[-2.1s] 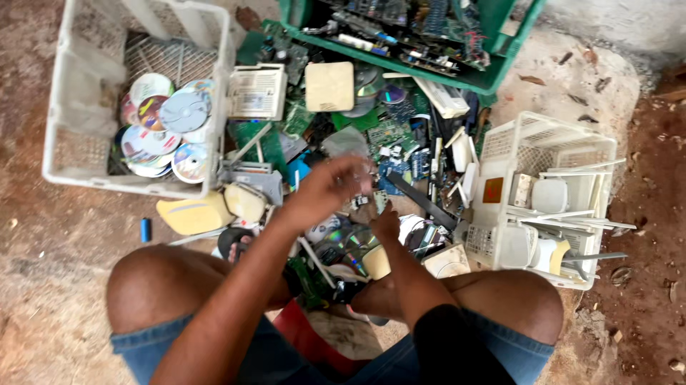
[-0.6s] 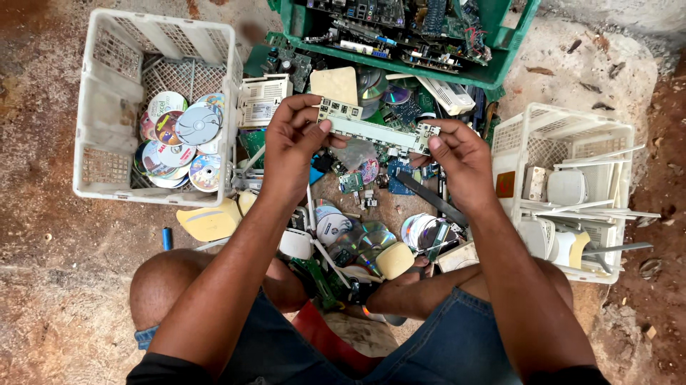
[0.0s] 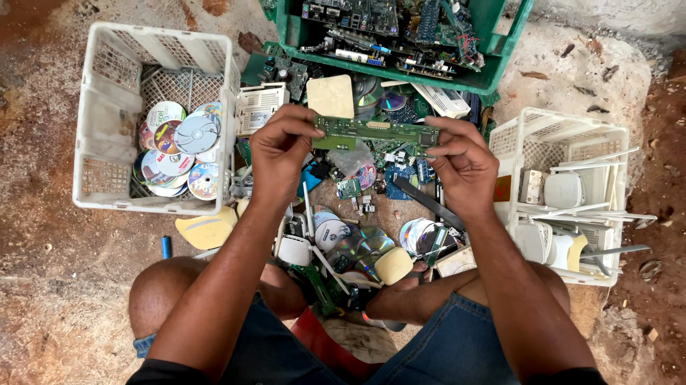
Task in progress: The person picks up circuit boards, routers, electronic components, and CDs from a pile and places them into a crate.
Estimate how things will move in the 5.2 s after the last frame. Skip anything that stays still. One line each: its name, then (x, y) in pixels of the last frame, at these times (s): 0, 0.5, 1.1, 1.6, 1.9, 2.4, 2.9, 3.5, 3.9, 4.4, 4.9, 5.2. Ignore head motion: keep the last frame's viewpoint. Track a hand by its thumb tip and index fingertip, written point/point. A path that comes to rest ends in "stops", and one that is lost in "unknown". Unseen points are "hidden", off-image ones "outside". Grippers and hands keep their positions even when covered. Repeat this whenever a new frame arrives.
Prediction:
long narrow green-and-white circuit board: (375, 133) (385, 134) (390, 138) (128, 83) (153, 169) (215, 121) (402, 20) (401, 3) outside stops
white two-antenna router with black underside: (296, 226) (296, 226) (296, 226) (296, 226) (296, 226) (296, 226) (296, 226) (296, 226) (296, 226) (293, 214) (351, 187) (386, 206)
left hand: (320, 127)/(321, 136) (322, 132)/(327, 142) (342, 145)/(338, 120) (97, 122)/(65, 113) (150, 197)/(134, 187) (183, 138)/(174, 123) (349, 241)/(361, 198) (330, 240)/(334, 214) (262, 168)/(261, 151) (254, 164)/(250, 157) (327, 169)/(301, 146) (351, 188)/(337, 147)
right hand: (429, 148)/(429, 150) (438, 145)/(438, 149) (451, 135)/(456, 115) (424, 143)/(422, 128) (395, 161)/(392, 148) (274, 143)/(283, 110) (422, 45)/(429, 47) (395, 27)/(398, 24) (307, 180)/(308, 170) (322, 175)/(321, 169) (482, 128)/(490, 109) (503, 138)/(516, 114)

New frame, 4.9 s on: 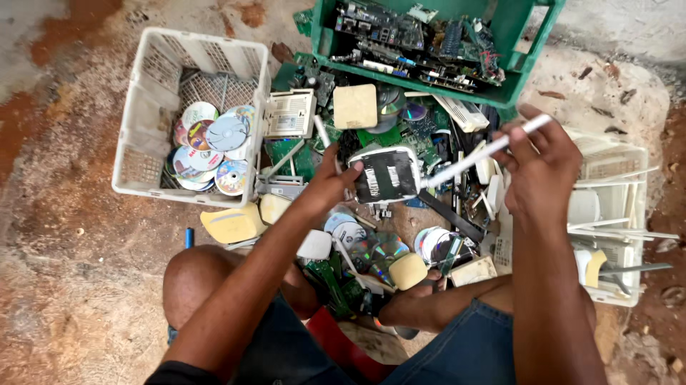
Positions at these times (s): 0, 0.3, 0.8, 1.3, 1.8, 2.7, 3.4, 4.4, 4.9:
white two-antenna router with black underside: (386, 175) (420, 190) (397, 176) (397, 165) (426, 146) (398, 148) (400, 156) (401, 148) (435, 134)
left hand: (360, 162)/(334, 142) (386, 177)/(374, 138) (360, 159)/(345, 115) (357, 154)/(339, 117) (351, 139)/(375, 144) (375, 165)/(367, 130) (382, 168)/(375, 126) (380, 178)/(374, 125) (395, 178)/(378, 181)
right hand: (512, 127)/(519, 109) (533, 134)/(545, 113) (449, 168)/(449, 131) (434, 183)/(451, 131) (444, 173)/(456, 147) (444, 169)/(435, 175) (433, 177)/(450, 139) (419, 172)/(433, 149) (435, 161)/(449, 145)

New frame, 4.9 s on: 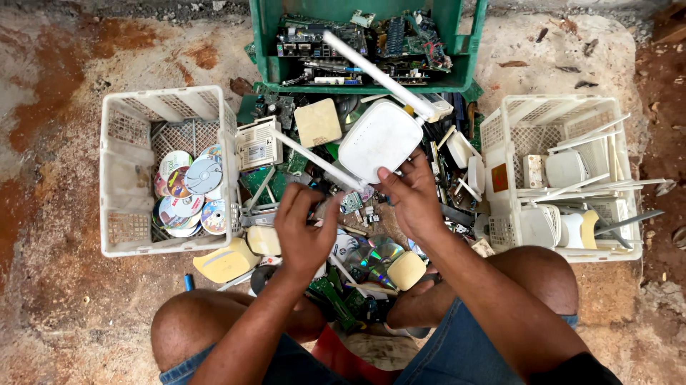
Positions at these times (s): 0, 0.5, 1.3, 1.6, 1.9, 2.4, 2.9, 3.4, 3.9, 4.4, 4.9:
white two-antenna router with black underside: (381, 141) (347, 167) (615, 125) (595, 150) (579, 151) (551, 165) stops
long black laptop battery: (457, 215) (457, 215) (457, 215) (457, 215) (457, 215) (457, 215) (457, 215) (457, 215) (414, 198) (375, 182) (391, 163)
left hand: (342, 196)/(327, 201) (313, 191)/(309, 167) (330, 216)/(331, 193) (301, 224)/(301, 207) (303, 229)/(300, 214) (318, 230)/(315, 214) (321, 227)/(320, 213) (342, 210)/(344, 195) (345, 206)/(350, 185) (323, 187)/(322, 176) (360, 209)/(373, 194)
right hand: (382, 169)/(395, 150) (386, 171)/(409, 127) (629, 137)/(649, 138) (613, 156)/(634, 146) (591, 158)/(599, 157) (582, 162)/(593, 172) (576, 185)/(590, 193) (587, 137)/(598, 140) (419, 196)/(422, 194) (380, 194)/(381, 177) (401, 156)/(410, 132)

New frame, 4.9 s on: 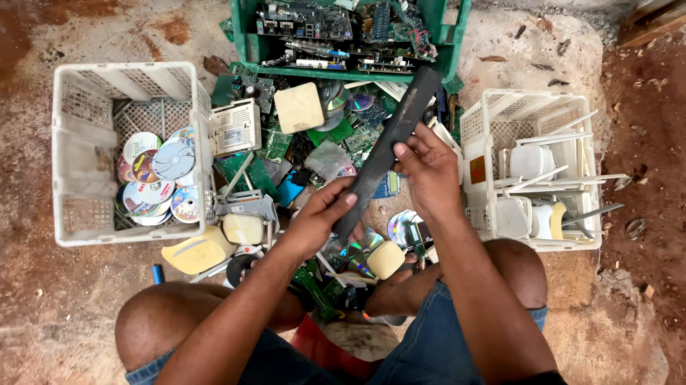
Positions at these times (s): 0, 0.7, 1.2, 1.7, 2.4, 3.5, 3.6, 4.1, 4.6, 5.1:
long black laptop battery: (386, 153) (407, 133) (392, 124) (361, 161) (305, 138) (424, 16) (425, 19) (429, 26) hidden hidden
blue circuit board with LCD: (386, 185) (386, 185) (386, 185) (386, 185) (386, 185) (386, 185) (386, 185) (377, 183) (367, 159) (354, 151)
left hand: (352, 199)/(365, 184) (349, 190)/(350, 161) (362, 206)/(361, 177) (360, 196)/(363, 188) (324, 164)/(316, 162) (342, 237)/(344, 210) (341, 237)/(343, 209) (339, 238)/(342, 211) (332, 196)/(318, 163) (319, 172)/(310, 159)
right hand: (394, 146)/(403, 122) (387, 146)/(390, 110) (376, 137)/(383, 107) (354, 173)/(353, 139) (363, 187)/(355, 157) (433, 45)/(447, 32) (431, 49)/(445, 40) (376, 190)/(400, 186) (373, 147)/(384, 143) (396, 149)/(401, 119)

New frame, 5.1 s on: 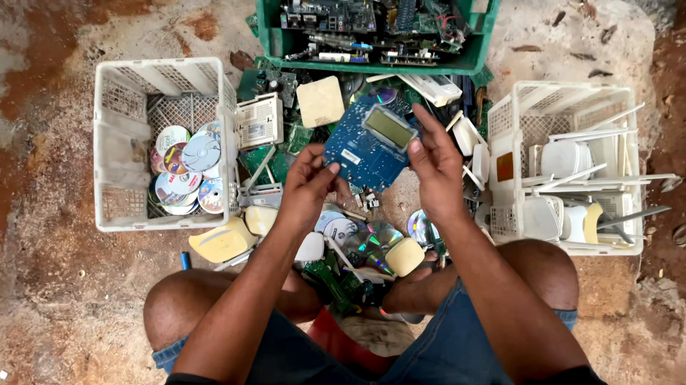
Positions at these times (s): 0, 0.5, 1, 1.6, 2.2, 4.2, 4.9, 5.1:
blue circuit board with LCD: (370, 144) (363, 127) (366, 142) (344, 145) (351, 140) hidden hidden (351, 12)
small circuit board with white connectors: (371, 200) (371, 200) (371, 200) (371, 200) hidden (367, 206) (334, 152) (337, 152)
left hand: (335, 166)/(327, 152) (344, 162)/(336, 149) (349, 175)/(350, 147) (310, 142)/(324, 132) (323, 159)/(345, 129) (345, 187)/(344, 168) (328, 162)/(324, 143) (343, 163)/(341, 145)
right hand: (414, 143)/(421, 112) (394, 138)/(406, 106) (353, 179)/(354, 162) (377, 163)/(390, 128) (360, 176)/(361, 137) (376, 204)/(382, 196) (356, 161)/(355, 167) (368, 161)/(358, 167)

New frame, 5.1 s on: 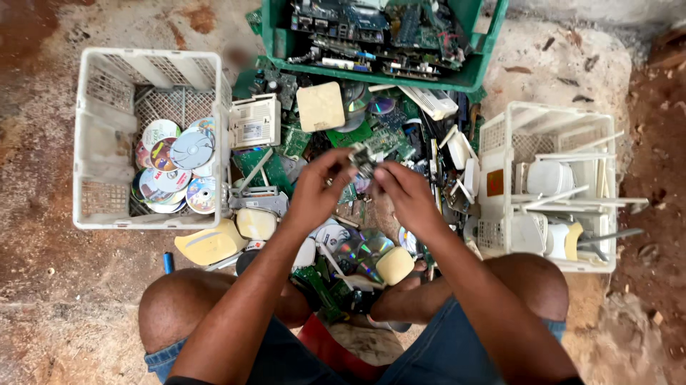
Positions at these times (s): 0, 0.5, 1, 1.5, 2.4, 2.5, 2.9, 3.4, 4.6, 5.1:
small circuit board with white connectors: (362, 163) (371, 181) (382, 182) (404, 170) hidden hidden hidden hidden hidden hidden
small dark circuit board: hidden hidden hidden hidden hidden hidden (361, 210) (381, 159) (389, 177) (383, 177)
left hand: (356, 171)/(356, 153) (362, 182)/(370, 167) (364, 191)/(370, 175) (349, 176)/(356, 181) (357, 182)/(360, 189) (352, 174)/(357, 179) (343, 170)/(349, 172) (363, 180)/(358, 154) (365, 190)/(382, 181) (363, 186)/(378, 172)
right hand: (379, 170)/(368, 176) (389, 189)/(380, 175) (394, 189)/(396, 170) (413, 150)/(404, 165) (408, 94)/(405, 93) (398, 129)/(395, 129) (361, 215)/(365, 202) (381, 173)/(377, 140) (392, 180)/(392, 191) (387, 179)/(388, 181)

